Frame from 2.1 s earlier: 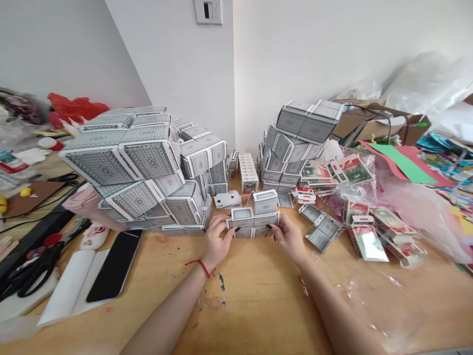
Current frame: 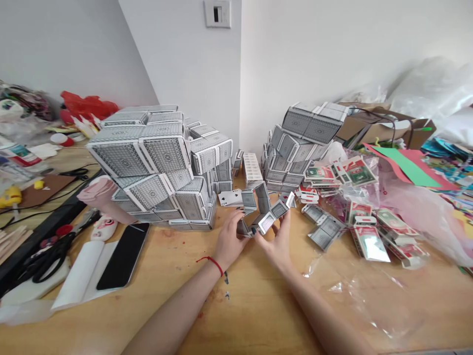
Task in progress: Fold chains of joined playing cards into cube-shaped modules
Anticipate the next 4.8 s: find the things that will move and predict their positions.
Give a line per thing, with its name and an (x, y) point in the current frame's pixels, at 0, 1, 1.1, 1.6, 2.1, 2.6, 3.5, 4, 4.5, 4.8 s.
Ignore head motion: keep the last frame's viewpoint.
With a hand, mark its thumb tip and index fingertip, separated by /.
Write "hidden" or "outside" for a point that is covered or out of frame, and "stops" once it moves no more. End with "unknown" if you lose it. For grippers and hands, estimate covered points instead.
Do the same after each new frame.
gray patterned playing-card module: (262, 210) (262, 210) (262, 210) (260, 208) (260, 205) (257, 207) (252, 208) (252, 209) (249, 207) (247, 207)
left hand: (249, 233)/(244, 215) (250, 233)/(242, 215) (250, 233)/(242, 215) (245, 231)/(247, 217) (246, 236)/(249, 219) (244, 229)/(237, 206) (243, 221)/(243, 214) (237, 220)/(239, 213) (237, 219)/(239, 215) (239, 221)/(241, 217)
right hand: (256, 231)/(287, 204) (258, 232)/(285, 204) (257, 232)/(286, 204) (252, 233)/(281, 205) (250, 233)/(281, 205) (247, 237)/(278, 206) (262, 223)/(266, 207) (263, 226)/(258, 223) (262, 226)/(254, 223) (256, 227)/(250, 221)

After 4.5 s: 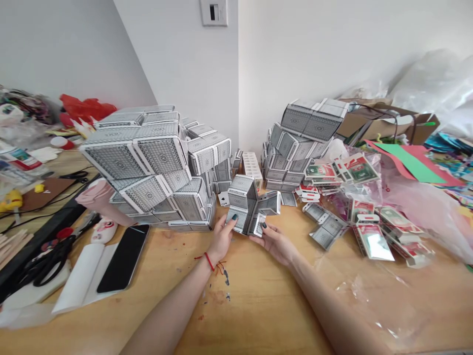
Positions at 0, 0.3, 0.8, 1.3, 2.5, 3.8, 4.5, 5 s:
right hand: (262, 226)/(254, 223) (256, 227)/(250, 221) (254, 226)/(249, 220) (253, 226)/(249, 220) (253, 228)/(249, 221) (252, 231)/(251, 223) (259, 223)/(249, 222) (258, 224)/(249, 222)

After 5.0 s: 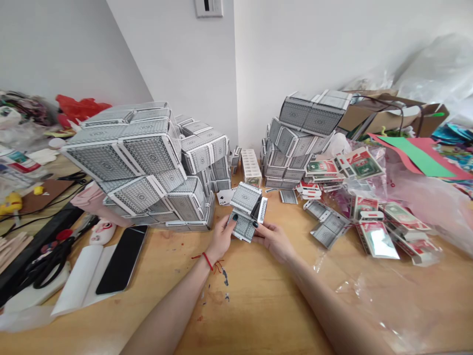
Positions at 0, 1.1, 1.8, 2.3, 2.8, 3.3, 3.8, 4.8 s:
left hand: (237, 219)/(239, 222) (236, 216)/(238, 221) (235, 215)/(237, 220) (234, 215)/(237, 218) (236, 218)/(240, 217) (248, 230)/(243, 212) (247, 226)/(248, 214) (246, 226)/(250, 215)
right hand: (257, 224)/(247, 221) (250, 232)/(246, 223) (244, 234)/(246, 223) (245, 234)/(247, 222) (249, 233)/(246, 220) (252, 231)/(250, 216) (252, 232)/(250, 217) (253, 228)/(252, 217)

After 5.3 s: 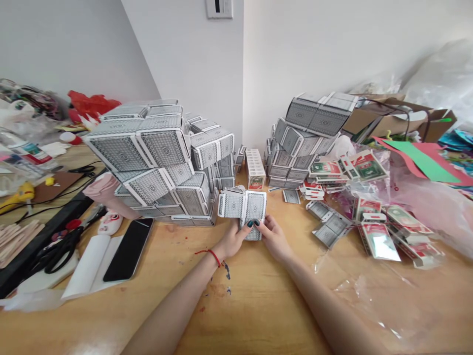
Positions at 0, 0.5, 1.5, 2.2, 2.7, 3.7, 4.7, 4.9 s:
gray patterned playing-card module: (244, 208) (243, 206) (254, 233) (253, 232) (250, 234) (247, 235) (249, 218) (253, 212)
left hand: (250, 224)/(252, 212) (245, 218)/(249, 208) (252, 236)/(255, 240) (233, 215)/(249, 215) (252, 222)/(255, 217) (245, 219)/(250, 225) (253, 228)/(237, 208) (251, 230)/(237, 202)
right hand: (257, 222)/(257, 215) (255, 226)/(256, 214) (270, 220)/(267, 207) (262, 227)/(262, 207) (256, 233)/(254, 214) (258, 232)/(252, 217) (259, 227)/(256, 209) (259, 226)/(257, 210)

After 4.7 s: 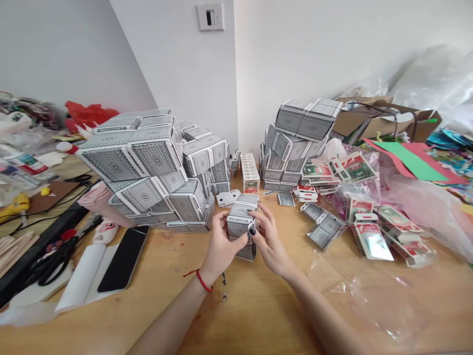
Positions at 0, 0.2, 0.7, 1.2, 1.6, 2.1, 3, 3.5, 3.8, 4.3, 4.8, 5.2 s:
gray patterned playing-card module: (242, 223) (247, 216) (249, 213) (252, 213) (253, 212) (254, 212) (251, 211) (253, 211) stops
left hand: (246, 233)/(231, 213) (244, 235)/(230, 207) (239, 238)/(241, 215) (238, 236)/(246, 216) (239, 237)/(246, 215) (241, 236)/(247, 218) (241, 232)/(244, 225) (242, 232)/(244, 227) (241, 232)/(242, 231) (242, 232)/(244, 219) (241, 231)/(244, 220) (242, 231)/(243, 225)
right hand: (253, 231)/(249, 214) (252, 230)/(251, 215) (250, 235)/(244, 218) (251, 234)/(247, 216) (251, 234)/(248, 215) (252, 234)/(249, 216) (252, 235)/(246, 218) (247, 236)/(246, 219) (249, 236)/(245, 221) stops

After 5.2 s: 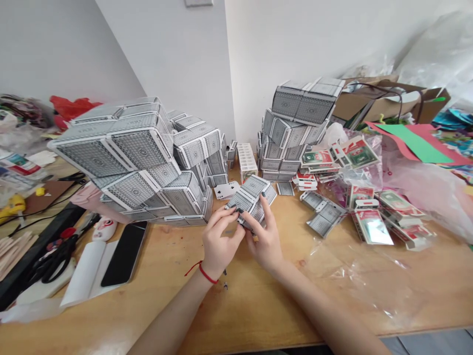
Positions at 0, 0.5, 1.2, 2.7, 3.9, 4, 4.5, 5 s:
left hand: (239, 222)/(241, 216) (239, 223)/(241, 215) (240, 222)/(242, 213) (241, 226)/(245, 215) (242, 226)/(246, 220) (240, 225)/(243, 221) (237, 220)/(229, 204) (244, 220)/(234, 201)
right hand: (251, 227)/(241, 214) (252, 226)/(241, 213) (251, 225)/(244, 210) (249, 222)/(248, 209) (250, 224)/(247, 204) (250, 225)/(247, 204) (247, 230)/(239, 210) (254, 222)/(251, 201)

